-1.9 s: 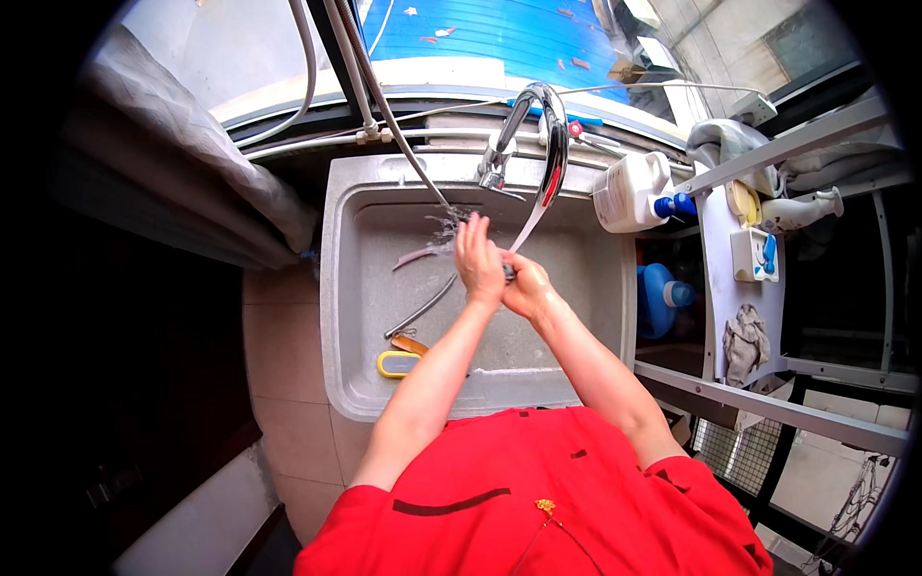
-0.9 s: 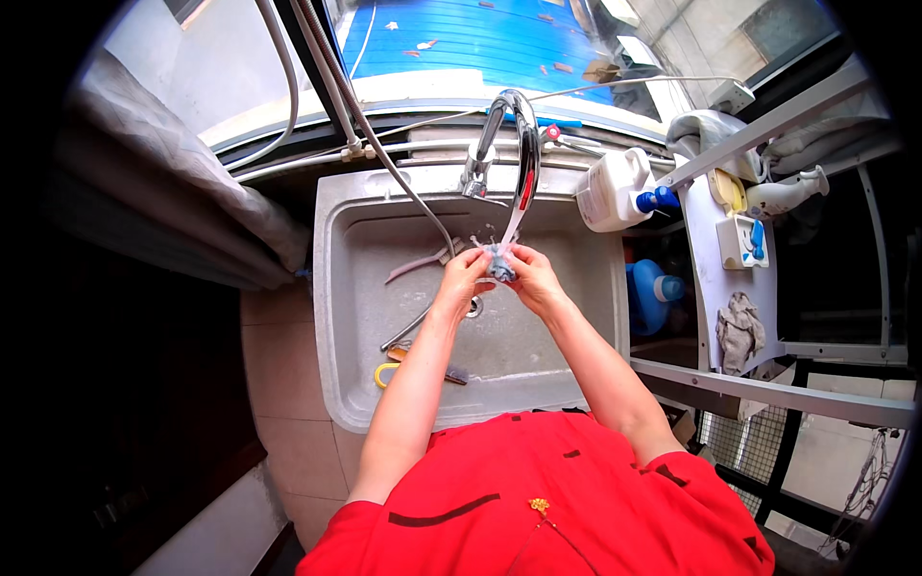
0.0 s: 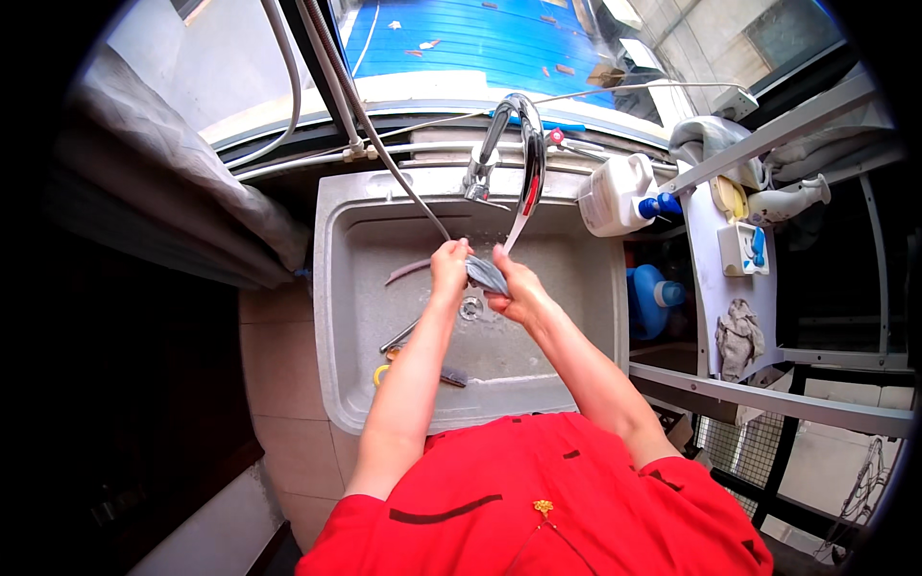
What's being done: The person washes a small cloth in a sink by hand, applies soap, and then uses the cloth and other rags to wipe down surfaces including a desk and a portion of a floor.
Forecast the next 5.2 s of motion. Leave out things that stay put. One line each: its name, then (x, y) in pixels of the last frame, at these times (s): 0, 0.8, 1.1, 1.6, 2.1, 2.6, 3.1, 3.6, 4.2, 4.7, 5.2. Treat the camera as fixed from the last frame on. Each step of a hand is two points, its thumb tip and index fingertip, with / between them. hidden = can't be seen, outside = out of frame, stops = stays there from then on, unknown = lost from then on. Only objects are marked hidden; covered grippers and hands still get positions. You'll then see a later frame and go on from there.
small blue-gray cloth: (486, 274) (512, 273) (484, 269) (485, 265) (494, 276) (496, 280) (498, 283) (521, 262) (504, 274) hidden hidden
left hand: (469, 241)/(474, 252) (507, 256)/(501, 254) (463, 242)/(465, 243) (461, 260)/(463, 263) (492, 246)/(487, 257) (520, 263)/(511, 271) (490, 252)/(486, 243) (517, 261)/(513, 247) (492, 253)/(491, 229) (514, 271)/(507, 255) (500, 253)/(492, 228)
right hand: (502, 247)/(493, 266) (502, 251)/(495, 259) (498, 250)/(491, 259) (530, 231)/(523, 247) (501, 238)/(489, 252) (515, 248)/(508, 259) (501, 250)/(492, 258) (514, 249)/(509, 254) (501, 255)/(488, 251) (513, 251)/(492, 244) (505, 255)/(489, 250)

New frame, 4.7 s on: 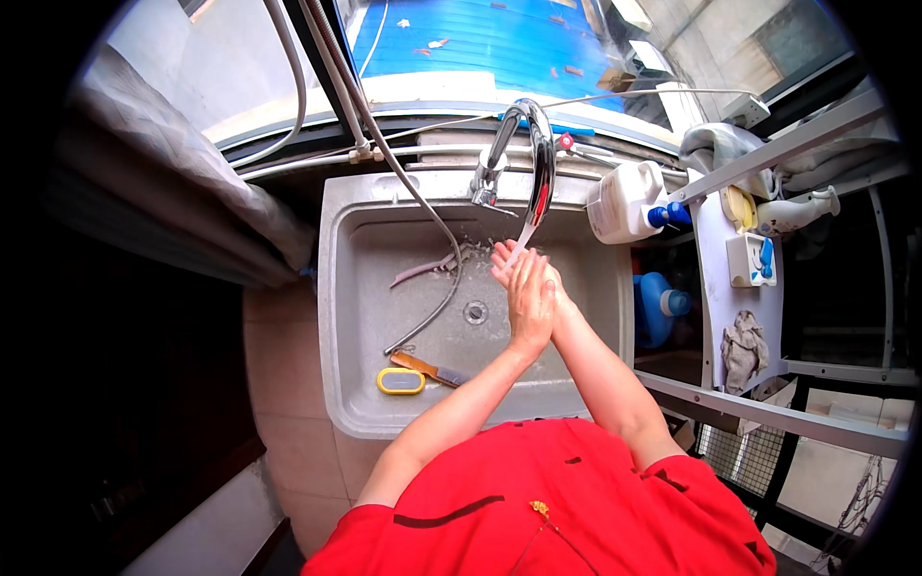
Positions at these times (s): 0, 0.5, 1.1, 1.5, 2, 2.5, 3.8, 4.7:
left hand: (521, 276)/(514, 260) (507, 258)/(500, 233) (509, 265)/(499, 247) (527, 266)/(521, 240) (505, 248)/(496, 225) (520, 260)/(509, 235) (495, 234)/(499, 237) (513, 251)/(504, 231)
right hand: (520, 257)/(499, 248) (512, 260)/(496, 255) (515, 253)/(497, 246) (528, 247)/(507, 241) (507, 251)/(493, 246) (529, 246)/(508, 241) (521, 244)/(490, 243) (502, 238)/(485, 238)

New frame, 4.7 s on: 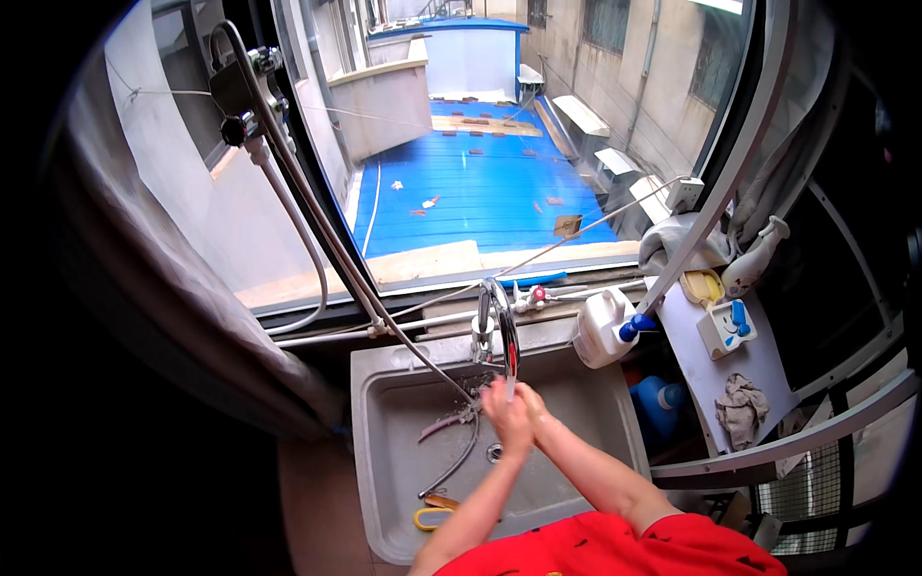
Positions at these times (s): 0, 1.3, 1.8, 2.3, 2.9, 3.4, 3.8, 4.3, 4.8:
small blue-gray cloth: hidden (507, 411) (501, 430) (545, 447) (603, 467) (641, 460) (678, 450) (696, 441) hidden
chrome faucet lever: (491, 364) (512, 342) (513, 356) stops
left hand: (517, 394)/(507, 378) (496, 384)/(502, 379) (483, 395)/(490, 402) (488, 404)/(494, 413) (565, 428)/(570, 440) (633, 438)/(628, 427) (599, 468)/(603, 449) (626, 442)/(623, 413) unknown
right hand: (508, 384)/(494, 387) (502, 338)/(497, 342) (498, 414)/(493, 406) (504, 438)/(500, 430) (579, 470)/(583, 446) (623, 451)/(625, 441) (720, 412)/(718, 406) (743, 409)/(736, 403) (739, 487)/(728, 481)

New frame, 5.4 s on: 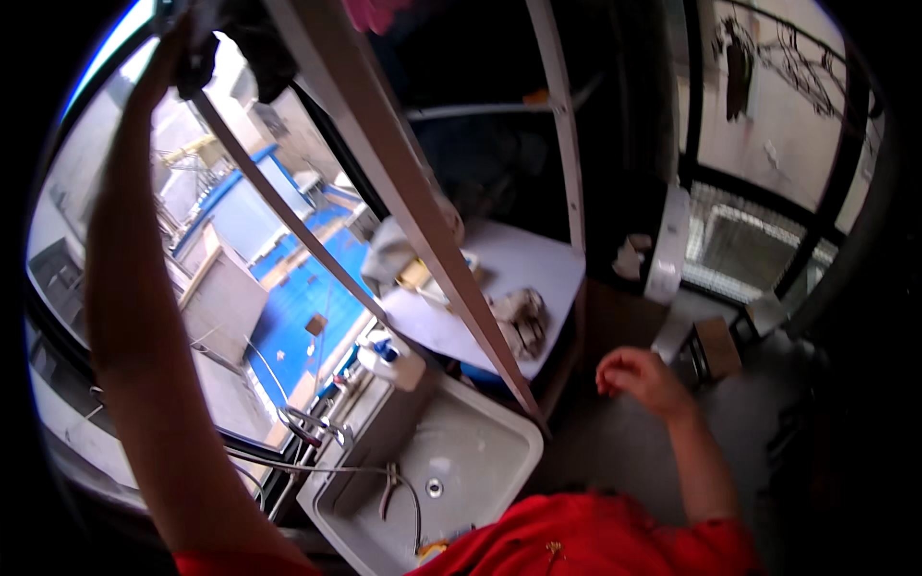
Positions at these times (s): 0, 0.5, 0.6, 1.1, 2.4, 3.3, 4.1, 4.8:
small blue-gray cloth: (199, 60) (192, 84) (192, 84) (192, 84) hidden hidden hidden hidden
beige cleaning rag: (519, 323) (519, 323) (519, 323) (499, 337) (531, 344) (693, 335) (747, 304) (664, 198)
white sock: (631, 256) (631, 256) (631, 256) (631, 256) (631, 256) (631, 256) (634, 259) (625, 237)
left hand: (211, 13)/(211, 12) (171, 241)/(166, 213) (228, 302)/(225, 279) (409, 417)/(409, 409) (514, 418)/(519, 411) (720, 367)/(709, 326) (626, 258)/(615, 247) (604, 235)/(612, 230)
right hand: (606, 376)/(599, 377) (578, 367)/(573, 363) (549, 354)/(545, 338) (495, 362)/(475, 339) (553, 360)/(534, 343) (693, 310)/(675, 312) (749, 278)/(734, 277) (660, 189)/(662, 177)

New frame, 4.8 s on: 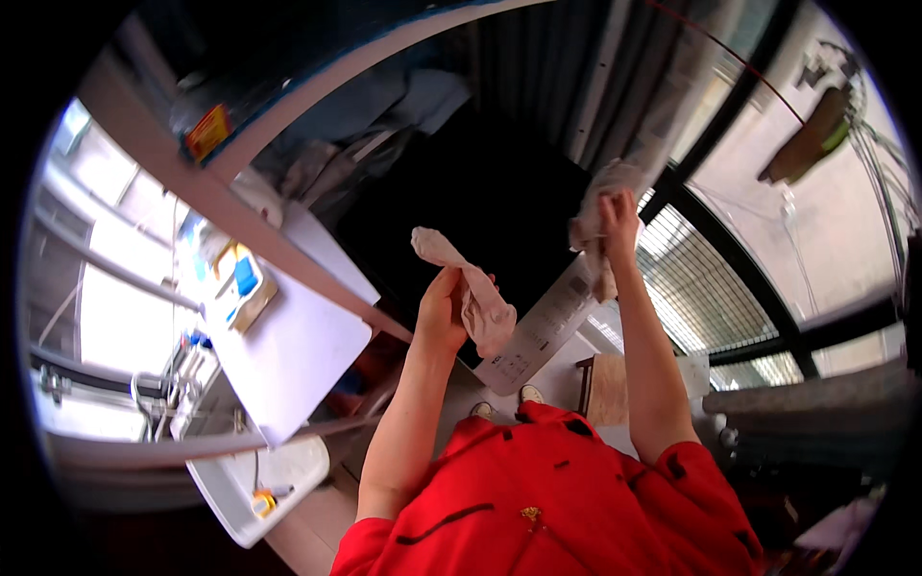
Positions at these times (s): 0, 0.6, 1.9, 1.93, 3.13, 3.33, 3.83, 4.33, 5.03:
beige cleaning rag: (605, 216) (480, 277) (392, 495) (386, 503) outside outside outside outside outside
white sock: (470, 291) (426, 324) (320, 512) (322, 519) outside outside outside outside outside
left hand: (449, 268)/(467, 264) (399, 327)/(404, 311) (352, 528)/(317, 507) (352, 532)/(316, 513) outside outside outside outside outside
right hand: (601, 204)/(617, 186) (452, 322)/(434, 298) (365, 495)/(363, 488) (362, 503)/(361, 497) outside outside outside outside outside

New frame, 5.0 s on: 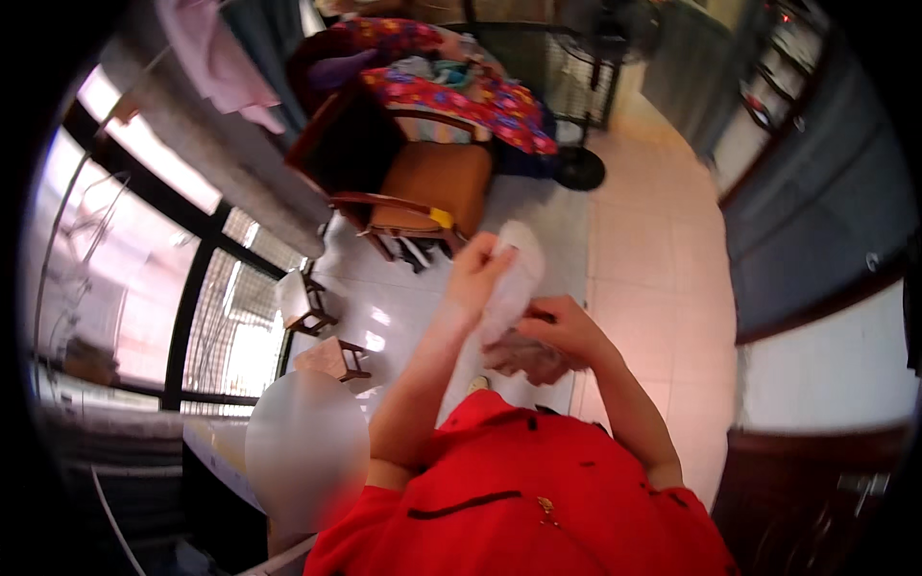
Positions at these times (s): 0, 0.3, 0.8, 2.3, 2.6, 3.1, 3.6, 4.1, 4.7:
beige cleaning rag: (526, 356) (549, 355) (601, 320) (738, 191) (735, 169) (742, 135) (741, 108) (730, 98) (715, 98)
white sock: (511, 279) (534, 279) (611, 266) (732, 147) (730, 143) (744, 120) (721, 86) (720, 81) (678, 79)
left hand: (512, 254)/(510, 257) (530, 235)/(530, 240) (601, 247)/(596, 257) (733, 140)/(733, 139) (739, 134)/(739, 135) (736, 92)/(740, 100) (717, 77)/(721, 84) (723, 81)/(718, 81) (678, 74)/(675, 78)
right hand: (525, 325)/(522, 329) (550, 313)/(552, 326) (616, 285)/(609, 295) (742, 178)/(739, 183) (741, 157)/(738, 163) (755, 126)/(749, 128) (744, 100)/(738, 102) (726, 87)/(719, 86) (711, 83)/(706, 85)

